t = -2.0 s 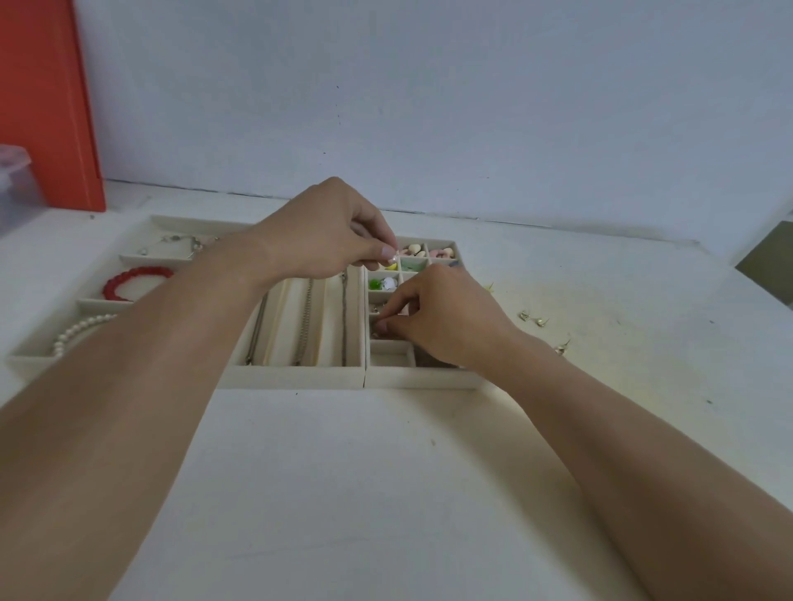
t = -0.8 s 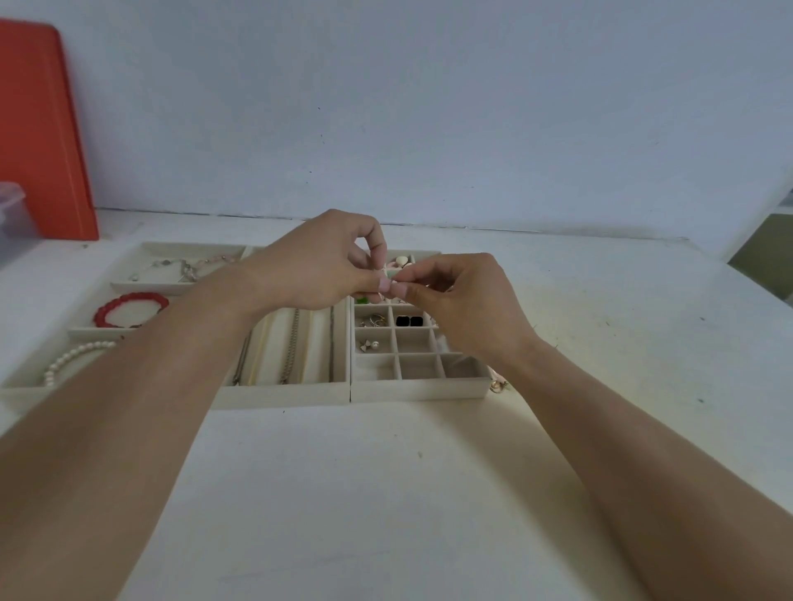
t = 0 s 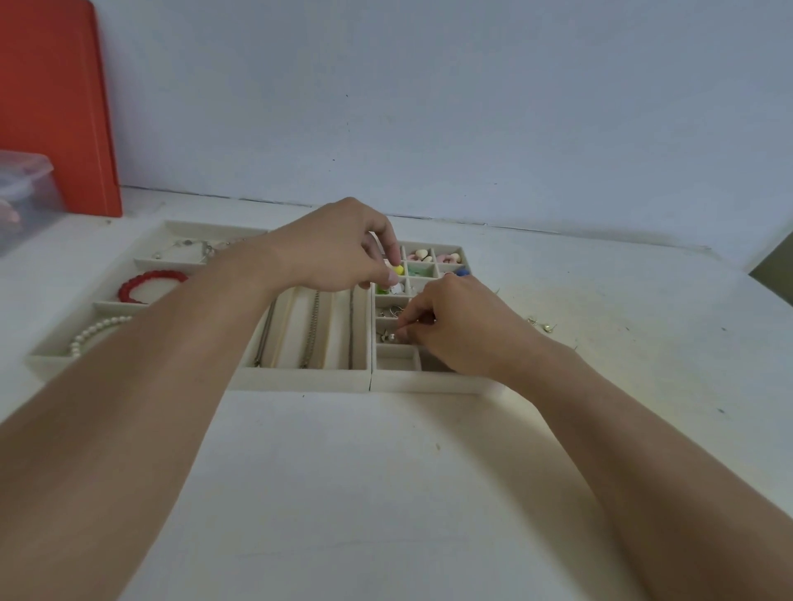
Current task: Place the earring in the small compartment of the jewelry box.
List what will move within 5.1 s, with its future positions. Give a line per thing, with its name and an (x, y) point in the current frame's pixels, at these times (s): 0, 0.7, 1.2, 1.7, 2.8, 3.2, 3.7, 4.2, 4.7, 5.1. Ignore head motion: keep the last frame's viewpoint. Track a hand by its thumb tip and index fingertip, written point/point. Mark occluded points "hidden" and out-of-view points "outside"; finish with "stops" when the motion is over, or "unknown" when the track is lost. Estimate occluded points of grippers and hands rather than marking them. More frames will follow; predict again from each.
gold hoop earring with black stone: (516, 384) (516, 384) (516, 384) (516, 384) (515, 380) (529, 309) (523, 279) (498, 271) (492, 271) (483, 280)
gold hoop earring with black stone: hidden hidden hidden (510, 360) (510, 360) (510, 360) (510, 360) (510, 360) (511, 360) (509, 342)
left hand: (397, 280)/(395, 269) (392, 302)/(396, 291) (385, 310)/(390, 302) (397, 304)/(398, 299) (515, 298)/(517, 298) (528, 320)/(523, 307) (537, 293)/(520, 288) (501, 286)/(494, 273) (500, 277)/(495, 271) (475, 289)/(492, 290)
right hand: (400, 326)/(391, 330) (414, 316)/(407, 325) (405, 326)/(391, 337) (448, 293)/(443, 304) (508, 381)/(510, 376) (525, 299)/(525, 312) (527, 284)/(523, 292) (515, 342)/(517, 333) (499, 356)/(497, 350) (504, 337)/(501, 340)

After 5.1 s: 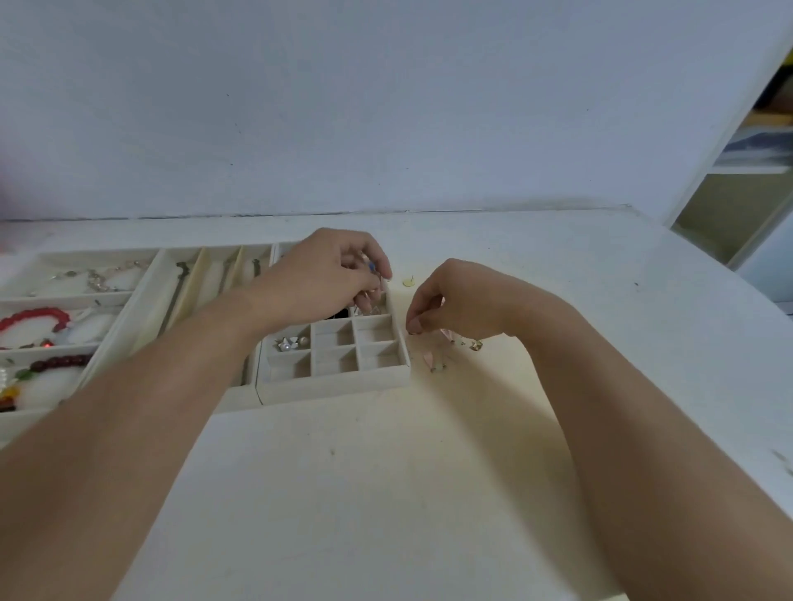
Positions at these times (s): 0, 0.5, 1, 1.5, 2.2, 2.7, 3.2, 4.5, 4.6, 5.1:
gold hoop earring with black stone: (374, 271) (362, 292) hidden hidden hidden hidden hidden (315, 251) stops
gold hoop earring with black stone: (410, 331) (398, 281) (393, 273) (397, 273) (398, 289) (388, 276) (390, 270) (331, 339) stops
left hand: (370, 281)/(385, 281) (357, 278)/(389, 285) (386, 278)/(389, 280) (385, 276)/(389, 282) (388, 296)/(395, 286) (399, 293)/(396, 291) (398, 274)/(393, 281) (328, 237)/(337, 227) stops
right hand: (412, 326)/(406, 330) (402, 283)/(403, 274) (400, 278)/(402, 258) (392, 283)/(396, 273) (408, 281)/(408, 263) (400, 274)/(402, 261) (401, 275)/(388, 270) (331, 329)/(332, 335) (330, 330)/(331, 336) (333, 324)/(332, 326)

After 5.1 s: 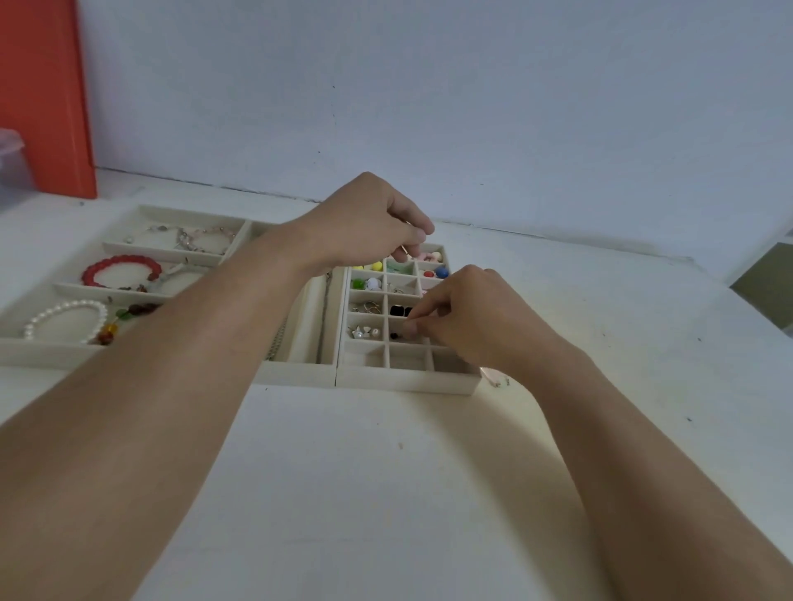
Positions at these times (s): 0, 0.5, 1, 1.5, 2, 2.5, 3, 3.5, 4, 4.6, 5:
gold hoop earring with black stone: (405, 252) (405, 254) (404, 254) (403, 251) (399, 249) (385, 265) (384, 263) (382, 260) (380, 258) (382, 258) hidden
gold hoop earring with black stone: (396, 336) (397, 337) (394, 337) (395, 333) (394, 336) (403, 317) (435, 255) (429, 259) (403, 326) (396, 334) (398, 337)
left hand: (419, 236)/(430, 234) (419, 239)/(430, 237) (419, 239)/(431, 235) (418, 236)/(426, 232) (413, 235)/(420, 230) (413, 257)/(413, 262) (442, 268)/(433, 271) (430, 267)/(428, 274) (407, 248)/(407, 255) (410, 247)/(409, 254) (404, 261)/(414, 260)
right hand: (406, 322)/(405, 324) (402, 330)/(398, 333) (402, 332)/(385, 335) (398, 327)/(389, 326) (398, 320)/(399, 330) (404, 313)/(407, 321) (439, 257)/(439, 276) (426, 269)/(428, 259) (405, 328)/(400, 326) (394, 326)/(388, 329) (400, 318)/(410, 316)

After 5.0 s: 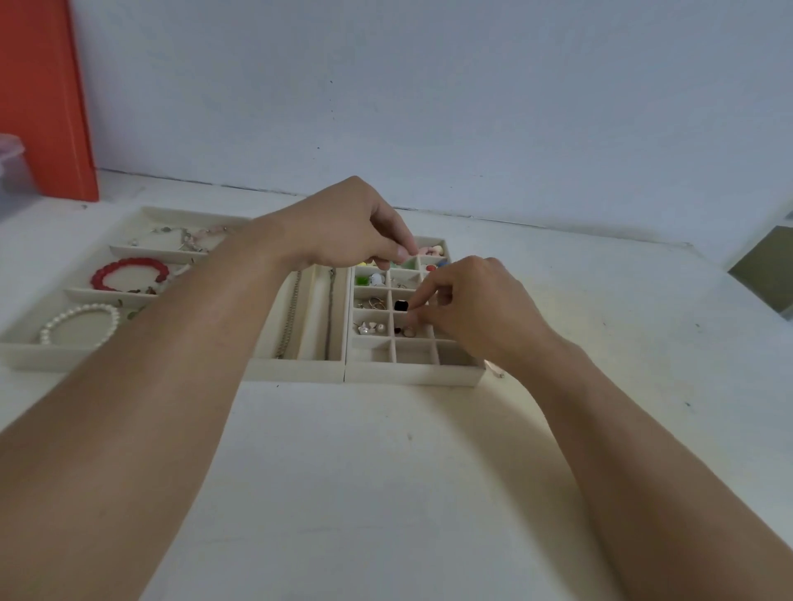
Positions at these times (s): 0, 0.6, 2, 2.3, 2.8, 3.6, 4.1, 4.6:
gold hoop earring with black stone: hidden hidden (440, 259) (443, 258) (444, 260) (421, 308) (406, 330) (405, 331)
left hand: (408, 257)/(418, 255) (418, 288)/(429, 282) (438, 268)/(436, 275) (432, 261)/(435, 267) (440, 263)/(439, 267) (423, 263)/(428, 259) stops
right hand: (406, 313)/(415, 311) (435, 264)/(430, 263) (452, 266)/(441, 261) (458, 254)/(446, 248) (451, 271)/(448, 266) (425, 308)/(426, 311) (406, 323)/(403, 325) (405, 325)/(403, 324)

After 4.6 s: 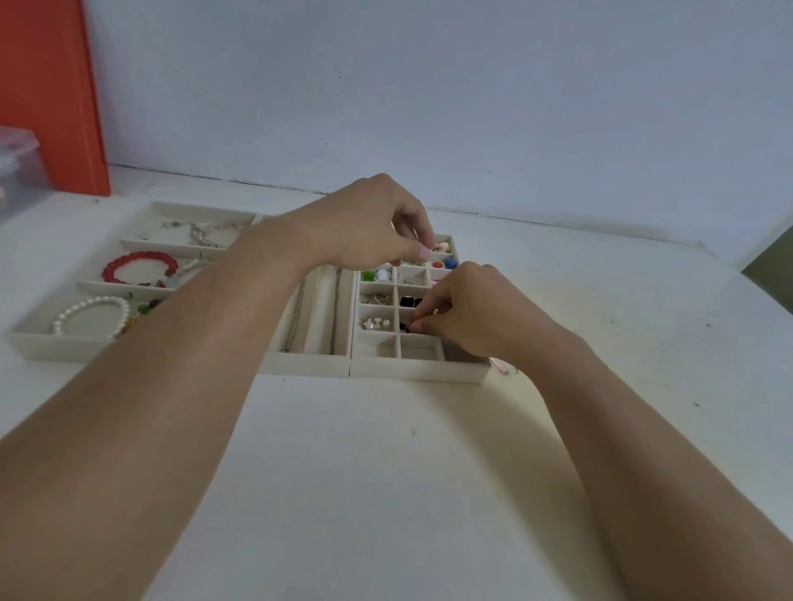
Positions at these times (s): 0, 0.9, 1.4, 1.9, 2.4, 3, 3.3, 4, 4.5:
pink and green dangle earring: (501, 368) (501, 368) (501, 368) (509, 367) (490, 288) (478, 257) (469, 239) hidden hidden
pink and green dangle earring: (524, 345) (524, 345) (524, 345) (524, 345) (524, 345) (524, 345) (519, 347) (487, 291) (487, 289)
left hand: (429, 254)/(433, 251) (440, 270)/(441, 267) (463, 282)/(464, 279) (468, 283)/(468, 281) (480, 292)/(492, 283) (479, 275)/(464, 270) (475, 251)/(462, 241) (462, 279)/(476, 281) (478, 298)/(480, 297)
right hand: (410, 321)/(409, 320) (497, 300)/(502, 303) (493, 346)/(502, 352) (510, 364)/(504, 361) (499, 276)/(505, 270) (506, 340)/(520, 333) (510, 344)/(518, 343) (491, 281)/(500, 278) (499, 279)/(490, 266)

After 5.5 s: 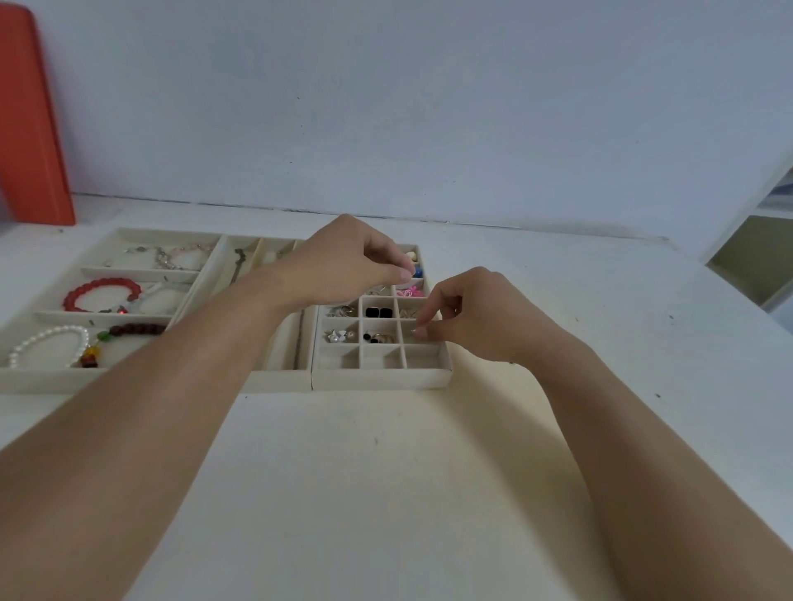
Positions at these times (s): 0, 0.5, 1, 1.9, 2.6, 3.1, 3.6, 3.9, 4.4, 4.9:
pink and green dangle earring: hidden hidden hidden (405, 282) (422, 300) (422, 315) (415, 320) (419, 303) (413, 329) (414, 336)
left hand: (411, 275)/(415, 273) (414, 278)/(416, 276) (412, 279)/(413, 277) (404, 278)/(418, 220) (423, 303)/(429, 236) (412, 267)/(404, 209) (404, 270)/(403, 225) (409, 279)/(408, 257) stops
right hand: (417, 333)/(423, 329) (414, 334)/(420, 333) (416, 335)/(423, 331) (429, 269)/(424, 264) (430, 299)/(424, 297) (429, 311)/(424, 307) (425, 318)/(420, 319) (422, 297)/(424, 302) (420, 326)/(417, 326) (415, 330)/(412, 330)

